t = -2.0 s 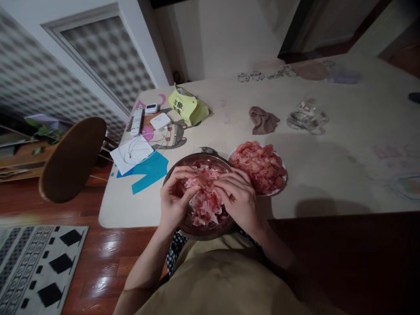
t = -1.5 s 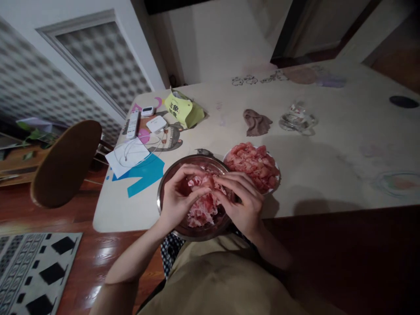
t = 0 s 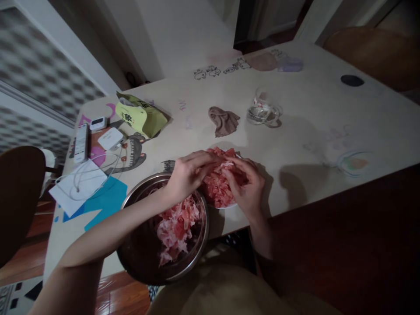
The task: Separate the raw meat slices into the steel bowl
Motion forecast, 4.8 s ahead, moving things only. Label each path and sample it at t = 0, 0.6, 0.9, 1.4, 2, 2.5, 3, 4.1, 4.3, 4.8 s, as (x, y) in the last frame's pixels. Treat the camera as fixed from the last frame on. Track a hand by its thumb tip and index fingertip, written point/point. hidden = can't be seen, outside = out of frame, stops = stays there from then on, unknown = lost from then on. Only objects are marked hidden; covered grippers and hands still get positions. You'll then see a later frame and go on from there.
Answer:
left hand: (217, 166)/(228, 162) (210, 175)/(229, 167) (209, 176)/(228, 170) (211, 183)/(228, 176) (220, 174)/(231, 165) (219, 170)/(226, 163) (222, 176)/(231, 167) (226, 178)/(232, 174) (225, 175)/(227, 173) (218, 169)/(218, 165)
right hand: (225, 169)/(226, 159) (226, 170)/(226, 158) (227, 171)/(225, 160) (226, 173)/(225, 163) (225, 172)/(227, 161) (225, 172)/(228, 165) (229, 169)/(228, 163) (228, 174)/(225, 173) (228, 175)/(226, 175) (228, 176)/(228, 180)

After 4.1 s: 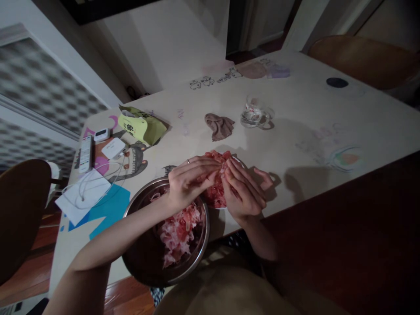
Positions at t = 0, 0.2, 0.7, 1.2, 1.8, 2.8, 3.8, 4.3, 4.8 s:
raw meat slice: (223, 167) (223, 168) (221, 171) (239, 169) (237, 167) (236, 168) (232, 170) (217, 170) (220, 165)
left hand: (222, 177)/(226, 173) (220, 174)/(222, 173) (214, 170)/(215, 166) (214, 168)/(220, 166) (210, 174)/(219, 171) (210, 172)/(213, 168) (174, 201)/(187, 202) (212, 177)/(218, 165) (218, 173)/(223, 159)
right hand: (225, 174)/(221, 173) (225, 176)/(222, 175) (225, 176)/(224, 179) (238, 173)/(241, 173) (235, 172)/(239, 170) (234, 172)/(239, 170) (230, 176)/(235, 171) (221, 173)/(220, 166) (226, 168)/(227, 161)

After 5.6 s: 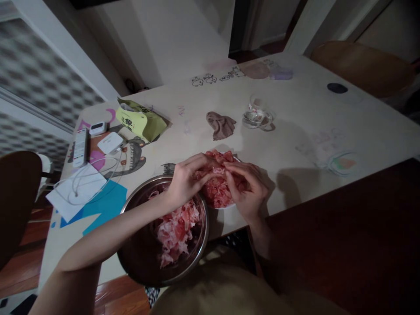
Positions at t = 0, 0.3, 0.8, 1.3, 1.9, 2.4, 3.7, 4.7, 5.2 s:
raw meat slice: (219, 171) (220, 170) (223, 174) (219, 174) (217, 173) (218, 175) (222, 176) (228, 170) (178, 185)
left hand: (221, 177)/(220, 170) (218, 176)/(222, 172) (217, 178)/(224, 174) (216, 178)/(221, 175) (215, 177)/(220, 176) (213, 180)/(224, 181) (225, 178)/(228, 170) (222, 174)/(230, 168) (188, 192)/(184, 182)
right hand: (229, 173)/(225, 169) (227, 174)/(223, 172) (229, 173)/(227, 173) (228, 174)/(225, 178) (227, 175)/(223, 177) (230, 175)/(228, 179) (229, 171)/(228, 172) (239, 168)/(237, 167) (194, 207)/(191, 210)

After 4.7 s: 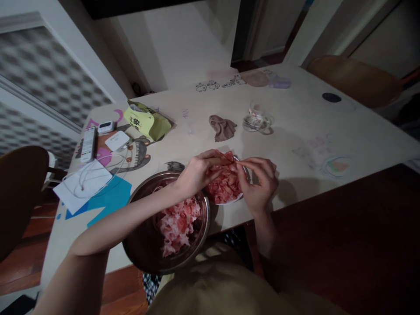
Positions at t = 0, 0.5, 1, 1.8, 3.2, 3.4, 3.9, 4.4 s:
raw meat slice: (229, 166) (184, 177) (159, 199) (203, 171) (220, 167) stops
left hand: (224, 170)/(231, 165) (193, 183)/(189, 174) (168, 206)/(161, 194) (210, 179)/(208, 170) (221, 173)/(222, 163) (220, 173)/(220, 166) (219, 177)/(221, 174) (219, 176)/(221, 173)
right hand: (239, 165)/(237, 164) (197, 199)/(195, 201) (185, 217)/(185, 222) (225, 170)/(218, 168) (226, 170)/(222, 167) (226, 170)/(223, 169) (228, 170)/(224, 173) (227, 171)/(224, 172)

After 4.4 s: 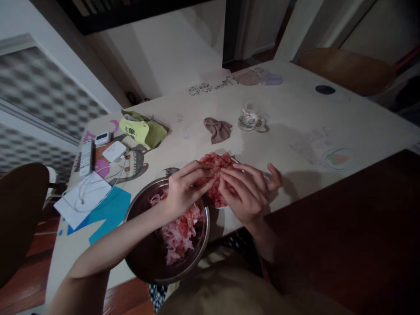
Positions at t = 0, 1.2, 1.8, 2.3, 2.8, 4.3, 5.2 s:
left hand: (215, 181)/(216, 178) (212, 178)/(214, 180) (216, 181)/(217, 183) (218, 181)/(216, 174) (213, 173)/(215, 168) (206, 175)/(220, 172) (210, 173)/(216, 168)
right hand: (223, 175)/(220, 177) (225, 175)/(222, 179) (226, 173)/(223, 177) (232, 168)/(229, 173) (232, 168)/(231, 172) (225, 174)/(222, 174) (240, 171)/(238, 173)

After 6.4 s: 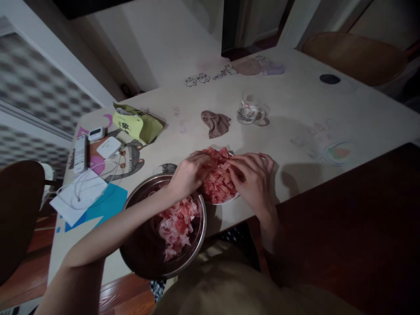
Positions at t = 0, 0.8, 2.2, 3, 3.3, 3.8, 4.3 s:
raw meat slice: (219, 164) (224, 167) (211, 175) (212, 178) (206, 170) (210, 174) (207, 172)
left hand: (212, 168)/(220, 162) (224, 172)/(226, 168) (214, 179)/(218, 171) (215, 178)/(219, 179) (210, 164)/(217, 163) (212, 173)/(224, 168) (212, 169)/(216, 168)
right hand: (232, 167)/(227, 163) (229, 168)/(228, 170) (219, 174)/(215, 176) (231, 170)/(227, 174) (237, 159)/(234, 162) (243, 159)/(241, 161) (240, 166)/(237, 165)

